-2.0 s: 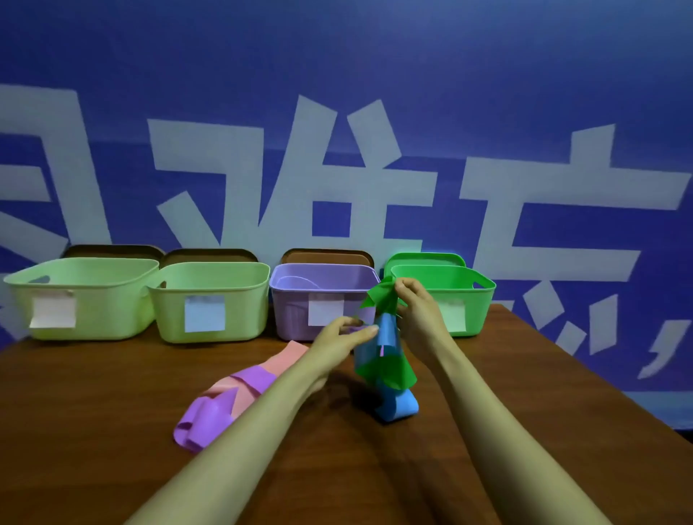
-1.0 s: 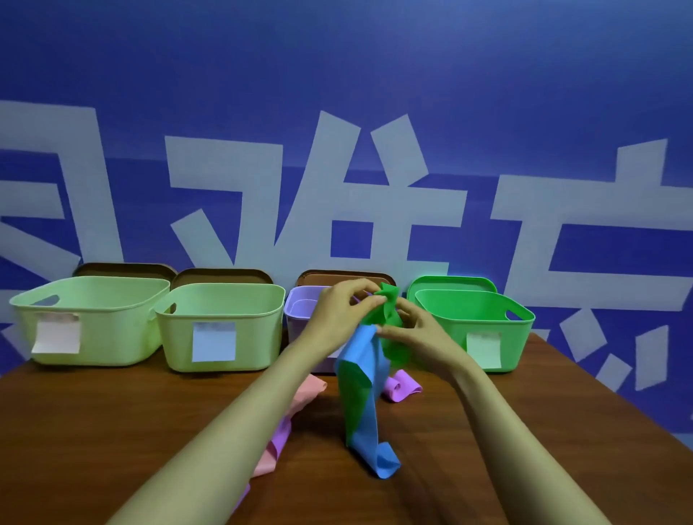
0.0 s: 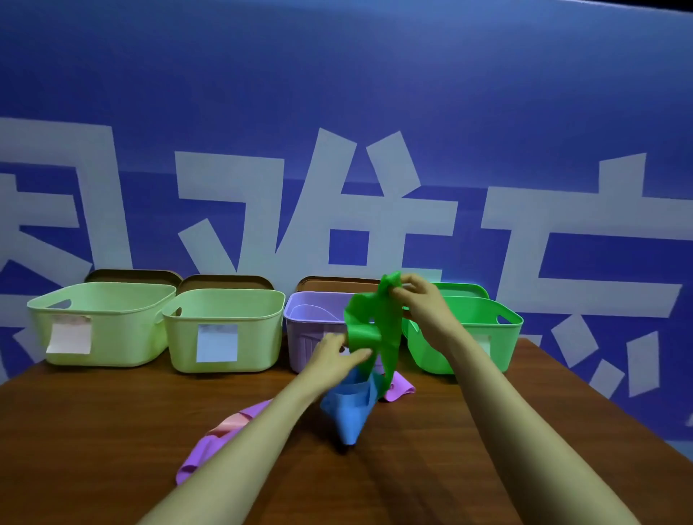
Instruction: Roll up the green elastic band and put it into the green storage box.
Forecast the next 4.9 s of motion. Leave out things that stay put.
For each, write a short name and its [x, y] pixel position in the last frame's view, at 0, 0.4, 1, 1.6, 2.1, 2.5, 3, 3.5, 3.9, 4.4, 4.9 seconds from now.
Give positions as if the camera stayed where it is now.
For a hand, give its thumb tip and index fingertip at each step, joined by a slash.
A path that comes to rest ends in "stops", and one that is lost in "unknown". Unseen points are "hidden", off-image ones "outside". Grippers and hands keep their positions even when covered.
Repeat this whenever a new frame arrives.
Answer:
blue elastic band: [351, 403] [360, 404] [378, 396] [390, 341] [383, 349] [386, 344] [398, 311] [401, 342] [397, 349] [394, 328] [404, 362]
green elastic band: [377, 323] [370, 330] [354, 374] [352, 420] [351, 427] stops
left hand: [368, 351]/[367, 347] [335, 314]/[339, 321] [337, 340]/[348, 328] [387, 363]/[380, 331] [388, 329]/[389, 332] [391, 304]/[387, 297] [355, 377]/[352, 371] [363, 369]/[373, 373] [386, 348]/[371, 328] [399, 370]/[400, 366] [404, 351]/[406, 344]
right hand: [388, 289]/[387, 287] [398, 323]/[409, 313] [389, 367]/[385, 359] [402, 280]/[404, 284] [425, 270]/[425, 272] [408, 268]/[413, 269] [444, 256]/[446, 260] [447, 268]/[451, 272] [402, 284]/[404, 274] [423, 245]/[427, 240] [413, 266]/[415, 258]

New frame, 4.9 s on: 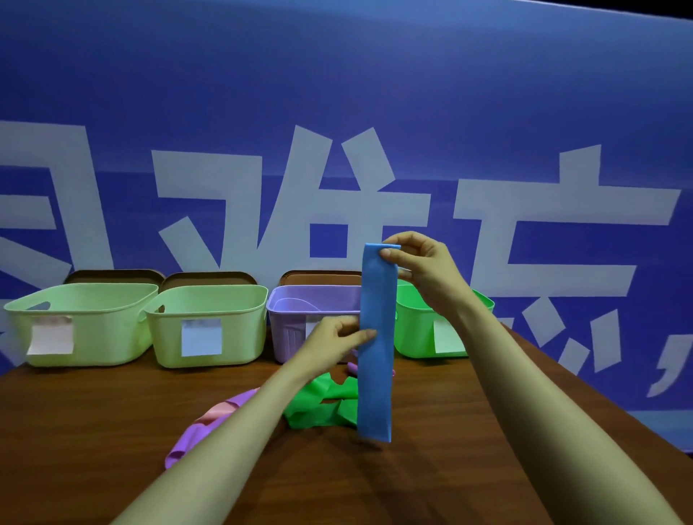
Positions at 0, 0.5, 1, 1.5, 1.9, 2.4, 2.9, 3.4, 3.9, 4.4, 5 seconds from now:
blue elastic band: [377, 341] [357, 469] [343, 478] [339, 469] [339, 466] [338, 461] [337, 460] [337, 462] [337, 459] stops
left hand: [377, 332]/[379, 326] [354, 422]/[355, 426] [339, 385]/[337, 382] [333, 367]/[336, 363] [334, 374]/[337, 370] [335, 368]/[342, 372] [332, 367]/[338, 367] [335, 373]/[341, 369] [335, 373]/[339, 364] [339, 382]/[334, 370] [336, 384]/[329, 371]
right hand: [382, 252]/[383, 246] [356, 342]/[361, 337] [343, 370]/[347, 368] [345, 369]/[343, 362] [347, 371]/[343, 360] [349, 372]/[341, 367] [346, 376]/[343, 362] [347, 375]/[343, 368] [350, 369]/[345, 363] [351, 377]/[349, 370] [346, 377]/[345, 382]

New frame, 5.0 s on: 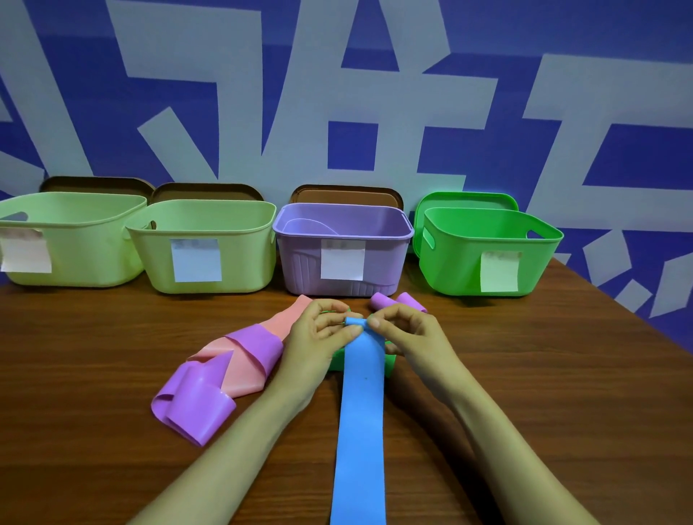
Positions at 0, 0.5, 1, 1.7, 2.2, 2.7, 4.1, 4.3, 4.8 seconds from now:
blue elastic band: [362, 413] [364, 414] [365, 414] [362, 412] [361, 406] [358, 393] [365, 363] [365, 356] [373, 349]
left hand: [359, 328]/[349, 311] [359, 320]/[355, 317] [363, 330]/[354, 314] [359, 333]/[356, 323] [359, 342]/[354, 329] [357, 327]/[353, 320] [355, 314]/[355, 302] [359, 316]/[357, 298] [368, 327]/[359, 314]
right hand: [371, 320]/[370, 326] [368, 335]/[372, 323] [372, 325]/[370, 323] [364, 337]/[369, 320] [364, 339]/[368, 334] [364, 337]/[365, 321] [373, 318]/[371, 301] [381, 303]/[374, 315] [378, 312]/[380, 303]

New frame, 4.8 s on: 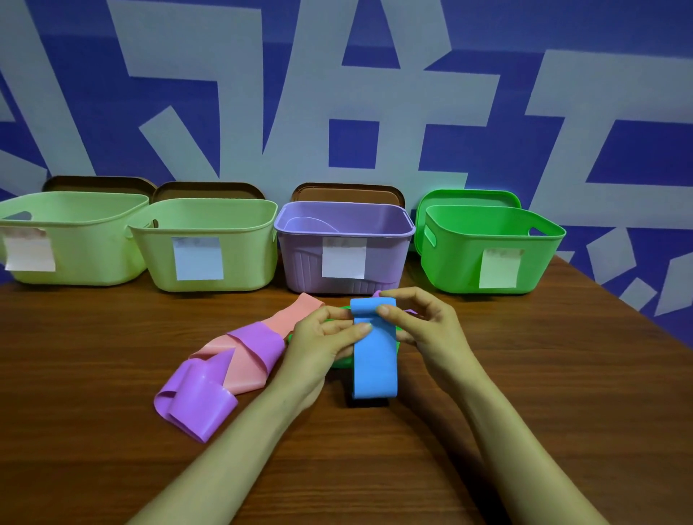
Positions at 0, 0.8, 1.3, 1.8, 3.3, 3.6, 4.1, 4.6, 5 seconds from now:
blue elastic band: [375, 346] [368, 335] [375, 327] [371, 329] [364, 322] [367, 316] [337, 278] [301, 191] [244, 155]
left hand: [369, 325]/[360, 312] [365, 314]/[359, 301] [368, 319]/[365, 306] [359, 310]/[359, 310] [360, 332]/[356, 309] [362, 318]/[360, 306] [336, 288]/[329, 264] [298, 206]/[297, 193] [241, 170]/[238, 167]
right hand: [380, 310]/[381, 301] [379, 306]/[373, 303] [378, 323]/[379, 304] [376, 325]/[375, 311] [373, 320]/[370, 319] [372, 322]/[371, 300] [346, 273]/[349, 242] [306, 195]/[304, 194] [249, 166]/[254, 159]

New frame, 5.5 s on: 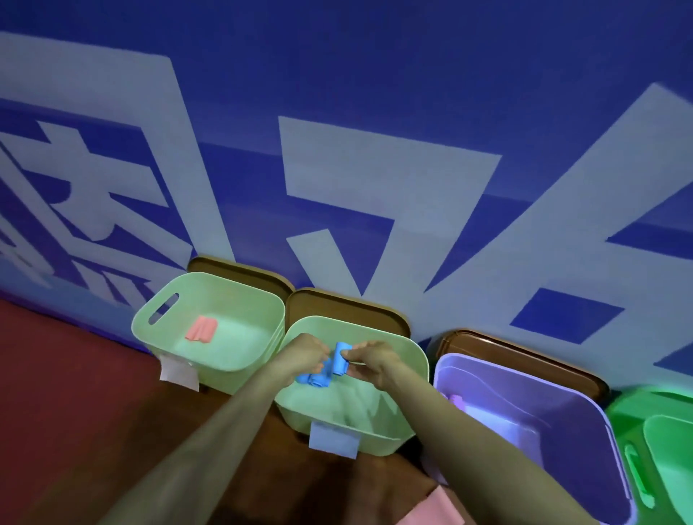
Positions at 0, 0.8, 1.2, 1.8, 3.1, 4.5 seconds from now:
blue elastic band: [341, 358] [336, 377] [335, 376] [340, 383] hidden hidden
left hand: [320, 355]/[329, 359] [316, 362]/[325, 363] [311, 353]/[321, 354] [331, 347]/[343, 343] outside outside
right hand: [340, 358]/[349, 352] [335, 374]/[342, 374] [337, 375]/[341, 375] [368, 344]/[370, 341] outside outside

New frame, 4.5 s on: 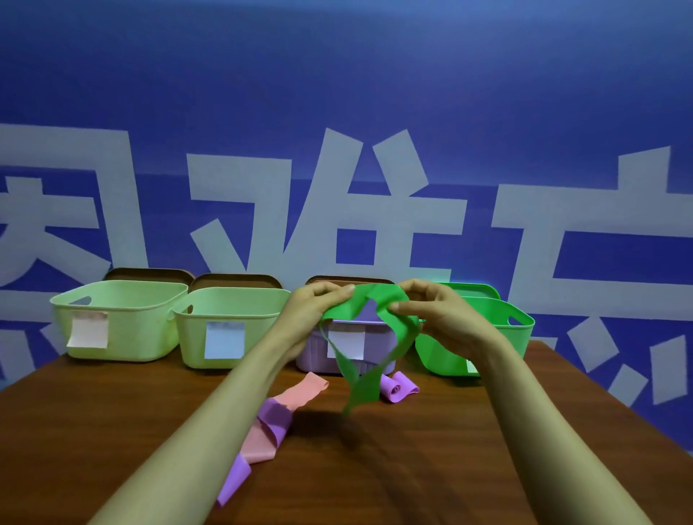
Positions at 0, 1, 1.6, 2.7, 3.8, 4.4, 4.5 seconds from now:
green elastic band: [370, 325] [368, 354] [386, 328] outside [369, 494] stops
left hand: [355, 289]/[354, 297] [388, 295]/[390, 291] [389, 379]/[393, 381] [355, 430]/[336, 407] [363, 382]/[364, 390] [362, 389]/[365, 384] [362, 390]/[365, 383]
right hand: [389, 310]/[386, 296] [378, 287]/[391, 279] [409, 258]/[410, 248] [362, 412]/[360, 406] [371, 391]/[366, 380] stops

